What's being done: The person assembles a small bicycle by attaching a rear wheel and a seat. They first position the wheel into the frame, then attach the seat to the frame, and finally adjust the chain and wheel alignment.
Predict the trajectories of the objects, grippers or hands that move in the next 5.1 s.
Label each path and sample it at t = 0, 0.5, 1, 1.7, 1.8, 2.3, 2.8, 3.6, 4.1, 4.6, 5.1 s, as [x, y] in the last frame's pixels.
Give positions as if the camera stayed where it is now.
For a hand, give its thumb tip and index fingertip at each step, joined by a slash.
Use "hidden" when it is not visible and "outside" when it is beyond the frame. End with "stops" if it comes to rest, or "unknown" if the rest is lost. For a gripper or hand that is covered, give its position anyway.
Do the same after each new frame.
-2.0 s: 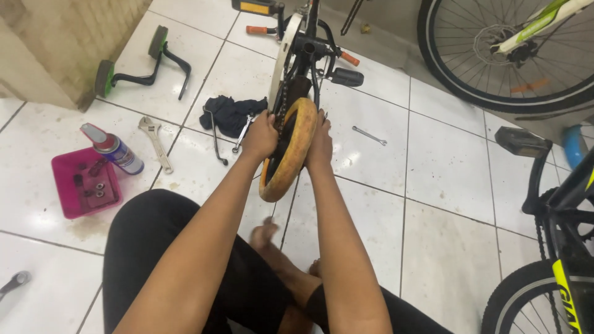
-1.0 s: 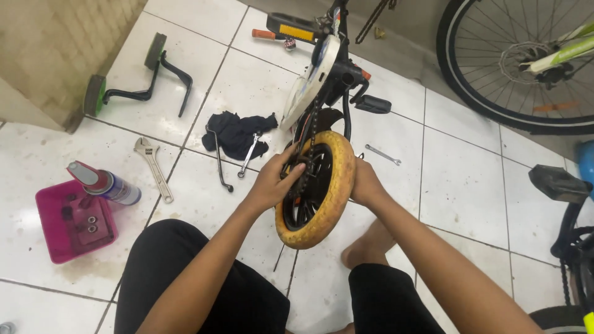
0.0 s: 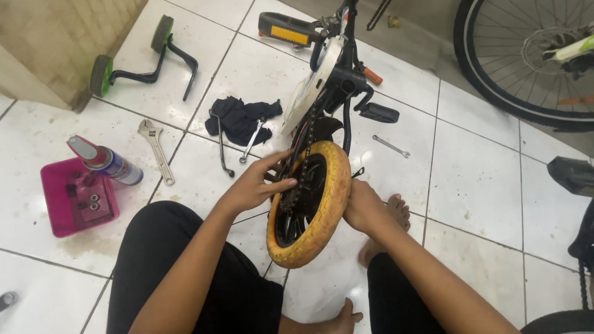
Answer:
small black children's bicycle: [342, 82] [342, 77] [344, 76] [346, 79] [345, 78] [349, 81] [341, 88] [339, 90] [340, 94] [343, 89] [333, 84]
small wheel with yellow tire: [309, 204] [310, 201] [309, 197] [312, 191] [312, 191] [311, 199] stops
white and blue chain guard: [313, 85] [313, 85] [313, 85] [313, 85] [313, 85] [313, 85] [321, 72] [313, 89] [284, 70] [300, 71] [299, 69]
left hand: [296, 182]/[294, 149] [284, 186]/[277, 187] [280, 191]/[273, 185] [281, 185]/[277, 176] [281, 184]/[278, 175] [280, 190]/[281, 177] [324, 96]/[308, 88] [327, 108]/[311, 61] [323, 100]/[302, 35] [321, 105]/[293, 39] [306, 100]/[263, 35]
right hand: [337, 195]/[339, 202] [338, 215]/[333, 205] [334, 213]/[343, 200] [345, 202]/[341, 176] [345, 200]/[340, 177] [353, 158]/[350, 153] [328, 62]/[338, 69] [332, 52]/[344, 56] [342, 52]/[346, 54] [349, 25]/[352, 31] [305, 11]/[312, 12]

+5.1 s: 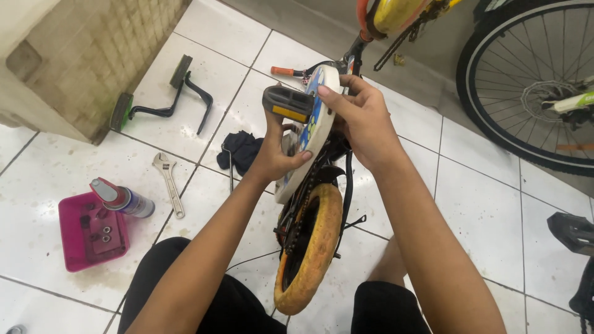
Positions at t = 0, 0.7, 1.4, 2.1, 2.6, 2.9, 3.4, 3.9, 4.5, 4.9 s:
white and blue chain guard: [309, 130] [321, 123] [322, 124] [296, 163] stops
black bicycle chain: [304, 199] [312, 187] [310, 190] [325, 183] [332, 159] [326, 160] stops
left hand: [314, 153]/[275, 90] [314, 141]/[289, 92] [299, 146]/[301, 154] [348, 107]/[353, 100] [329, 115]/[342, 103] [334, 115]/[341, 105] [340, 108]/[348, 104] [334, 108]/[346, 107] [340, 101]/[356, 101] [339, 103]/[353, 102]
right hand: [318, 88]/[324, 81] [333, 127]/[343, 122] [318, 117]/[336, 105] [353, 119]/[361, 108] [350, 115]/[356, 100] [344, 111]/[346, 97] [342, 129]/[349, 122] [339, 123]/[345, 118] stops

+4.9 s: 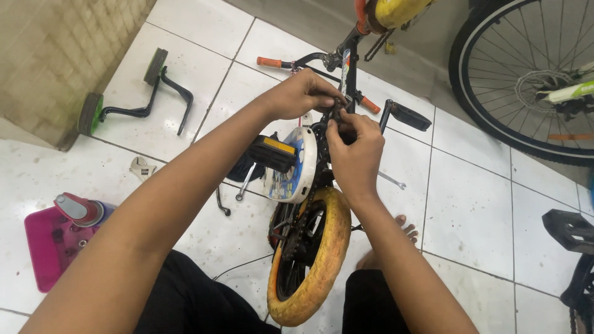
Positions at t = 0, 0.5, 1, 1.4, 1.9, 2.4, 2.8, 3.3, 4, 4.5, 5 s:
small black children's bicycle: [329, 141] [333, 147] [327, 139] [325, 144] [329, 141] [332, 139] [332, 140] [334, 140] [339, 144] [340, 134] [340, 132]
small wheel with yellow tire: [309, 256] [309, 256] [309, 256] [295, 254] [300, 252] [301, 252] [302, 254] [302, 252] [308, 255] [307, 249] [307, 242]
black bicycle chain: [319, 167] [316, 168] [306, 193] [298, 193] [302, 185] stops
left hand: [331, 99]/[346, 98] [322, 109]/[338, 104] [270, 221]/[279, 215] [278, 270]/[272, 253] [285, 263]/[279, 251] [280, 263]/[279, 258] [279, 263]/[273, 260] [279, 266]/[272, 264] [284, 261]/[274, 225] [283, 260]/[283, 231] [286, 258]/[270, 249]
right hand: [333, 124]/[338, 116] [334, 131]/[343, 116] [330, 135]/[344, 125] [299, 228]/[297, 223] [305, 233]/[301, 230] [301, 227]/[297, 225] [299, 242]/[293, 238] [296, 238]/[292, 232] [357, 251]/[365, 226] [338, 265]/[342, 271] [340, 256]/[342, 258]

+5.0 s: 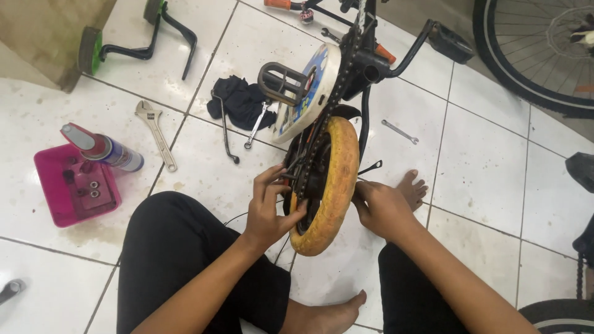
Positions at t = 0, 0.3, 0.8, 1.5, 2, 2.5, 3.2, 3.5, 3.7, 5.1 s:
small wheel with yellow tire: [324, 186] [321, 186] [317, 193] [314, 194] [323, 187] stops
left hand: [304, 198]/[289, 187] [299, 195]/[292, 193] [298, 196]/[290, 192] [297, 198]/[289, 201] [298, 195]/[291, 198] [298, 199]/[289, 203] [297, 197]/[292, 200] [299, 194]/[282, 182] [301, 199]/[280, 177] [293, 177]/[302, 177]
right hand: [357, 199]/[359, 202] [357, 173]/[359, 177] [320, 177]/[316, 177] [307, 163]/[307, 160] [357, 217]/[363, 205] [358, 201]/[357, 205] [361, 202]/[356, 206] [359, 200]/[355, 208] stops

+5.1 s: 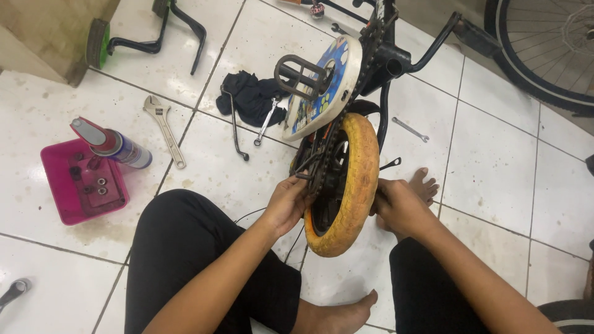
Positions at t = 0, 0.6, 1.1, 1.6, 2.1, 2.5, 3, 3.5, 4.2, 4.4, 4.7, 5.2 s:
left hand: [307, 175]/[316, 175] [286, 171]/[307, 167] [304, 175]/[308, 176] [306, 175]/[310, 173] [305, 174]/[311, 175] [303, 172]/[312, 173] [303, 171]/[305, 186] [307, 160]/[304, 191] [312, 169]/[314, 173] [312, 169]/[314, 173] [311, 170]/[315, 177] [300, 183]/[310, 178]
right hand: [373, 198]/[369, 206] [376, 197]/[370, 206] [374, 195]/[370, 201] [377, 196]/[372, 202] [377, 197]/[375, 200] [391, 198]/[380, 192] [384, 200]/[381, 196] [372, 202]/[381, 199] [373, 201]/[379, 189] [408, 168]/[413, 165] [387, 43]/[398, 34] [372, 38]/[367, 22]

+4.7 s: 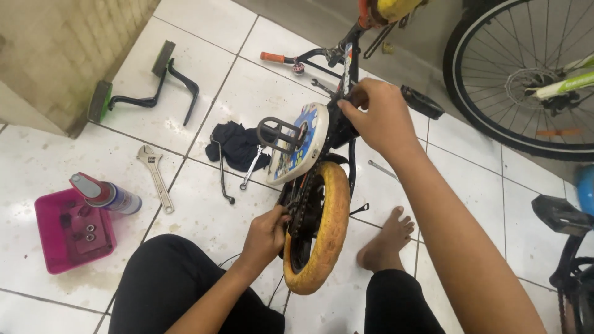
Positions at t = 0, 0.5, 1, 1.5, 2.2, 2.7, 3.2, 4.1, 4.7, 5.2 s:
black bicycle chain: [319, 162] [317, 164] [320, 169] [322, 169] [320, 162] [322, 165] [323, 163] [324, 174] [317, 161] [317, 161]
left hand: [287, 213]/[290, 219] [277, 225]/[285, 220] [280, 225]/[285, 224] [277, 226]/[282, 227] [275, 228]/[284, 223] [277, 226]/[285, 221] [276, 226]/[285, 222] [275, 227]/[284, 222] [282, 214]/[286, 222] [281, 220]/[286, 219]
right hand: [343, 107]/[352, 100] [334, 99]/[330, 86] [332, 92]/[326, 90] [335, 86]/[336, 80] [347, 80]/[343, 80] [333, 95]/[340, 86] [338, 84]/[345, 86] [333, 91]/[342, 82] [372, 187]/[369, 176] [347, 242]/[346, 239]

